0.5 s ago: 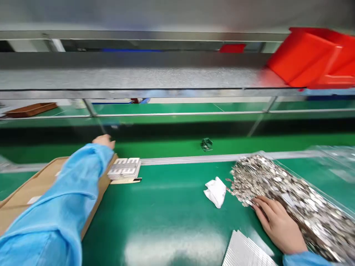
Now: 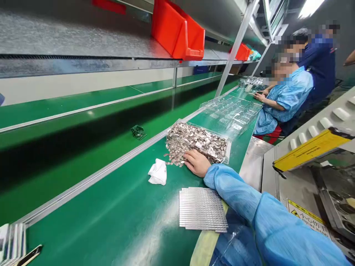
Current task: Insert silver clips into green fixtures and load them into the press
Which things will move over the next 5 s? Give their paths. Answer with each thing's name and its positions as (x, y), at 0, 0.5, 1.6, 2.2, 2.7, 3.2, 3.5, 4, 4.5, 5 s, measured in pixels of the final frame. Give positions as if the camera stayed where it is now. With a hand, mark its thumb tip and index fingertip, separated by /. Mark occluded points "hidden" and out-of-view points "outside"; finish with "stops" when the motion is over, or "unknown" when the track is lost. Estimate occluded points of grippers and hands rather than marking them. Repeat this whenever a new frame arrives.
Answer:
green plastic fixture: hidden hidden (158, 232) (186, 241) (191, 245) (191, 250) (190, 250) (213, 263) (210, 214) (209, 196)
small silver clip: hidden hidden (207, 215) (198, 249) (199, 250) (198, 258) (196, 258) outside (218, 222) (215, 202)
small silver clip: hidden hidden hidden hidden hidden hidden hidden hidden (229, 235) (219, 228)
right hand: (184, 161)/(181, 157) (181, 153)/(178, 156) (212, 217)/(204, 209) (200, 247)/(200, 250) (197, 243)/(201, 251) (197, 249)/(201, 247) (195, 250)/(202, 246) (220, 264)/(228, 261) (237, 233)/(228, 239) (219, 225)/(219, 241)

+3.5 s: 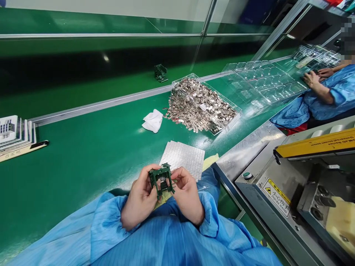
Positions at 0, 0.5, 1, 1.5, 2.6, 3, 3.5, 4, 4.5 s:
green plastic fixture: (162, 180) (177, 193) (189, 164) (195, 153) (198, 160) (197, 159) outside outside outside
green plastic fixture: hidden outside outside outside outside outside outside outside (234, 197)
small silver clip: (164, 185) (179, 199) (193, 171) (198, 158) hidden hidden hidden hidden hidden
small silver clip: hidden hidden (200, 184) (194, 179) hidden hidden hidden hidden hidden
left hand: (161, 179)/(159, 169) (180, 192)/(175, 181) (199, 176)/(190, 162) (202, 163)/(193, 151) (198, 163)/(197, 152) (201, 166)/(197, 151) (336, 253)/(347, 222) outside (253, 212)/(249, 191)
right hand: (164, 179)/(172, 181) (181, 194)/(189, 195) (206, 184)/(197, 186) (195, 177)/(190, 187) (200, 160)/(199, 164) (211, 172)/(213, 159) unknown

